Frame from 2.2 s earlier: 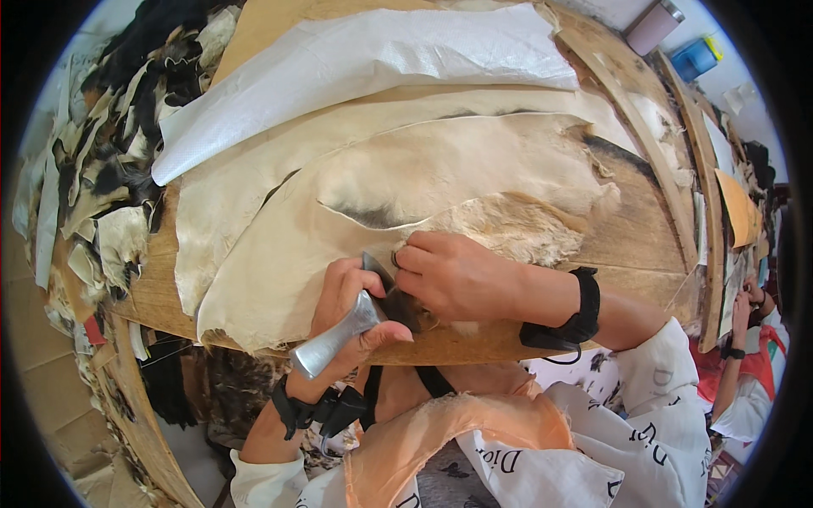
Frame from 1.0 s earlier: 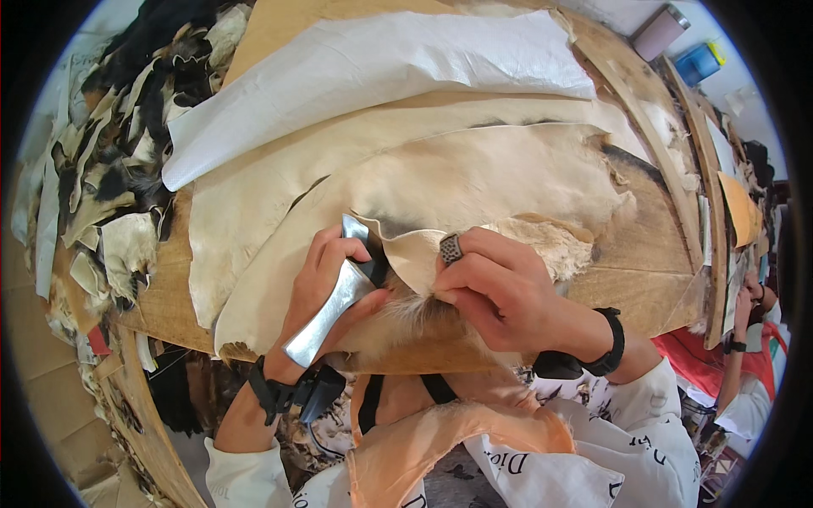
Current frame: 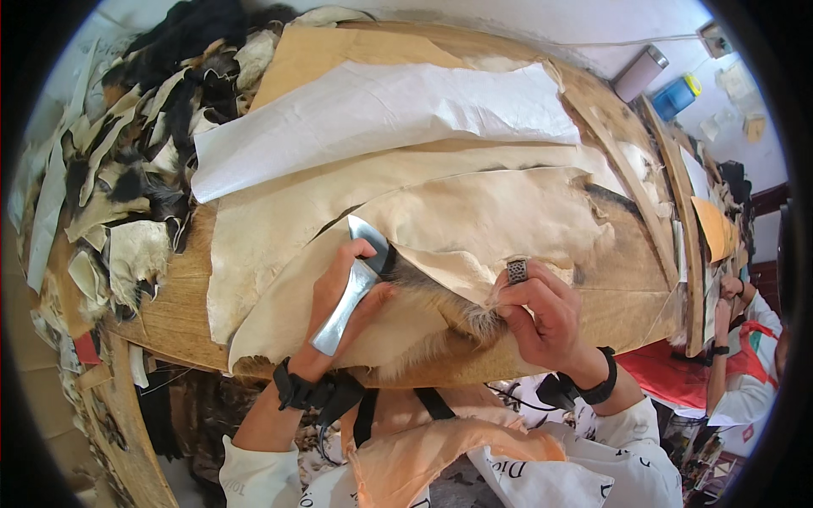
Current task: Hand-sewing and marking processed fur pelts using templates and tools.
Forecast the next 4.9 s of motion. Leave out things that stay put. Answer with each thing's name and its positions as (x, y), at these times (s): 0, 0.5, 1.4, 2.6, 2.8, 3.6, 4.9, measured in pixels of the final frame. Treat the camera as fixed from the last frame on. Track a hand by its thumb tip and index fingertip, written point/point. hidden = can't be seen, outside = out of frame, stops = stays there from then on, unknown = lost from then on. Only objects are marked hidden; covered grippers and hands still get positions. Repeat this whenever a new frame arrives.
fan-shaped metal fur knife: (357, 281) (346, 268) (472, 364) (636, 268) stops
brown and black fur scrap: (457, 277) (498, 268) (501, 234) (481, 297) (480, 300) (465, 307) (586, 312)
left hand: (393, 287)/(369, 254) (379, 265)/(357, 239) (510, 319)/(506, 305) (468, 244)/(459, 249) (468, 251)/(462, 263) (368, 264)/(370, 274) (528, 320)/(537, 307)
right hand: (504, 303)/(502, 297) (541, 253)/(531, 248) (530, 337)/(538, 306) (590, 269)/(589, 250) (503, 312)/(498, 286) (504, 306)/(501, 286) (621, 331)/(622, 322)

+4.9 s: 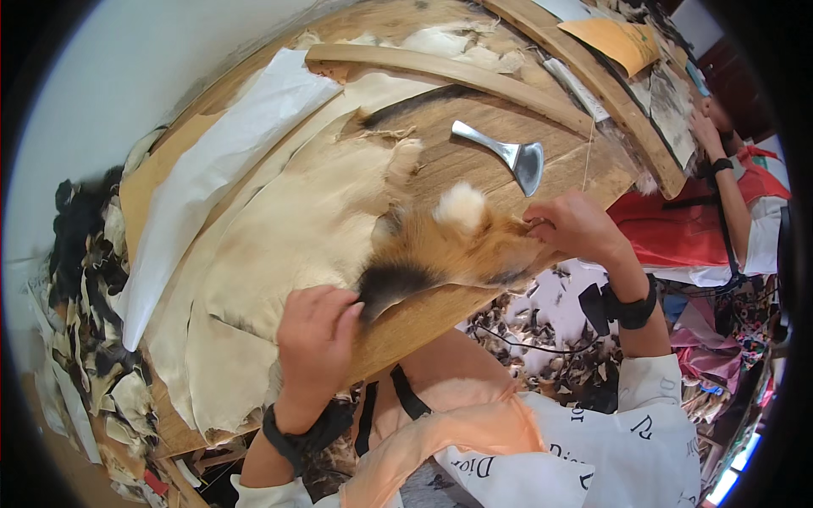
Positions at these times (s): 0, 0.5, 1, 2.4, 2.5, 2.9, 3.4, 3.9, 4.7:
left hand: (351, 312)/(347, 297) (412, 351)/(411, 305) (386, 319)/(378, 285) (213, 347)/(211, 326) (209, 342)/(205, 319) (234, 348)/(224, 311) (262, 383)/(251, 333) (256, 378)/(244, 332) (233, 334)/(218, 283)
right hand: (536, 231)/(533, 219) (535, 234)/(533, 221) (539, 232)/(537, 220) (325, 320)/(316, 314) (260, 320)/(246, 308) (248, 344)/(250, 325) (298, 361)/(317, 364) (305, 371)/(317, 370) (306, 340)/(288, 322)

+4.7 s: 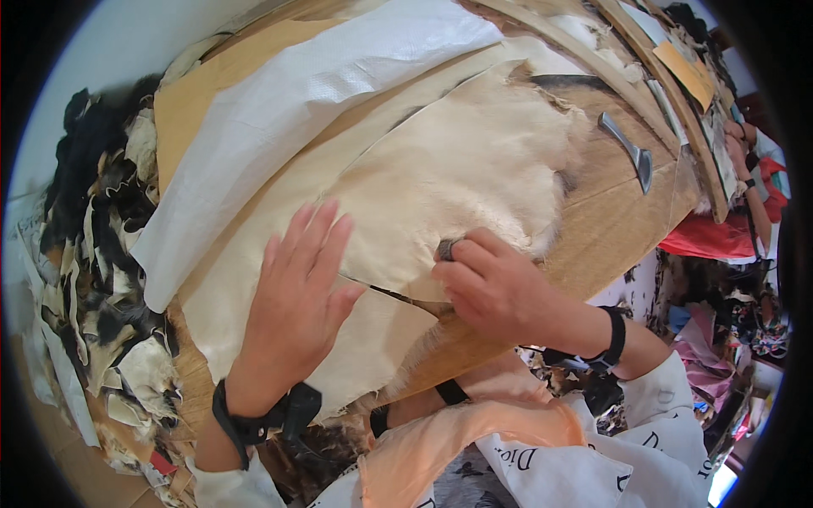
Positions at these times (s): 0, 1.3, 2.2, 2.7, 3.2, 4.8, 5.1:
cream pelt with ragged edge: (457, 178) (489, 170) (489, 170) (489, 170) (487, 175) (499, 179) (498, 179)
sewing needle with thread: hidden hidden hidden (531, 58) (504, 84) (470, 104) (465, 102)
left hand: (359, 286)/(349, 214) (392, 209)/(391, 151) (382, 180)/(372, 144) (466, 89)/(455, 76) (460, 95)/(446, 114) (461, 120)/(455, 108) (457, 110)/(452, 100)
right hand: (454, 299)/(436, 275) (515, 254)/(514, 243) (686, 135)/(684, 136) (551, 74)/(542, 70) (504, 81)/(510, 81) (480, 113)/(477, 93) (476, 104)/(476, 94)

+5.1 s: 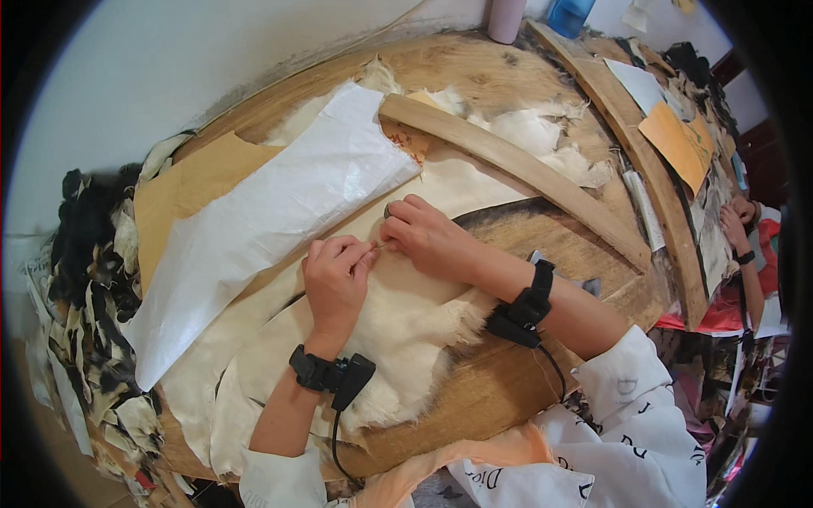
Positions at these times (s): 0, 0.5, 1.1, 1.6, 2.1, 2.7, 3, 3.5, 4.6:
sewing needle with thread: (379, 248) (380, 246) (384, 245) (381, 248) (384, 251) (388, 236) (389, 238) (381, 247) (370, 216)
right hand: (392, 247)/(390, 239) (392, 245)/(392, 235) (390, 239)/(388, 233) (391, 246)/(381, 223) (396, 250)/(387, 224) (398, 232)/(399, 229) (398, 231)/(397, 227) (391, 247)/(389, 224) (404, 233)/(376, 205)

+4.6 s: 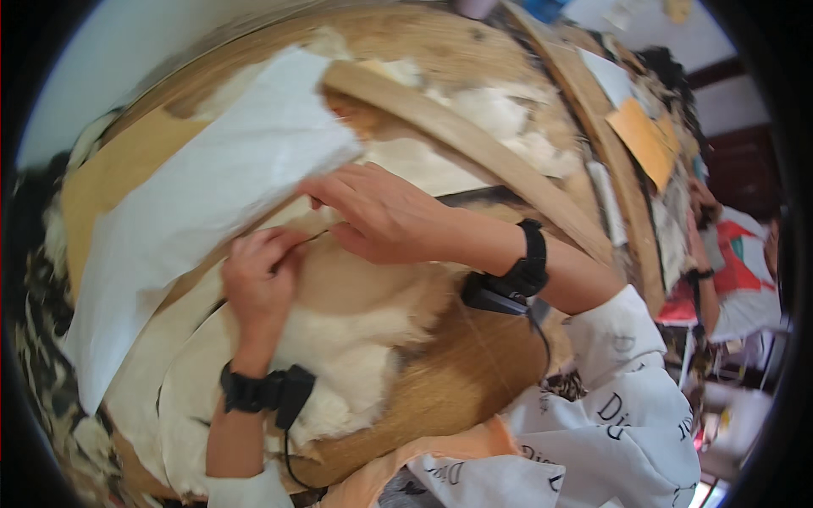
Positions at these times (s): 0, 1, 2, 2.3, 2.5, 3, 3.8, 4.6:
sewing needle with thread: (309, 203) (310, 235) (665, 108) (561, 140) (486, 169) (458, 227) (380, 194) (394, 375)
left hand: (295, 248)/(298, 236) (311, 250)/(312, 238) (306, 257)/(315, 237) (311, 252)/(319, 232) (304, 254)/(312, 235) (301, 254)/(308, 232) (310, 255)/(318, 236) (312, 254)/(319, 236)
right hand: (348, 223)/(315, 192) (332, 254)/(313, 230) (699, 107)/(695, 93) unknown

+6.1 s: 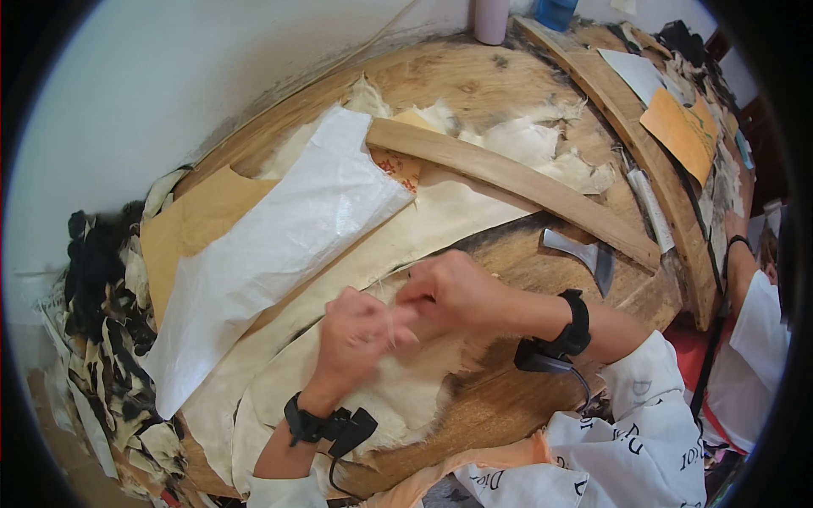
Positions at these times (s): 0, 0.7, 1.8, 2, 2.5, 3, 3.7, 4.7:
cream pelt with ragged edge: (413, 375) (413, 375) (413, 375) (413, 375) (413, 375) (363, 370) (366, 362) (367, 360)
sewing needle with thread: (391, 305) (390, 304) (549, 293) (528, 313) (368, 408) (313, 431) (320, 425) (313, 428)
left hand: (405, 325)/(403, 304) (391, 320)/(392, 311) (404, 294)/(405, 303) (393, 392)/(401, 389) (256, 420)/(253, 409) (307, 435)/(307, 427) (307, 426)/(308, 423) (307, 424)/(309, 422)
right hand: (415, 311)/(402, 307) (417, 305)/(407, 300) (567, 287)/(557, 281) (647, 214)/(644, 184) (397, 420)/(374, 415) (322, 441)/(322, 435) (330, 435)/(332, 433) (326, 428)/(325, 422)

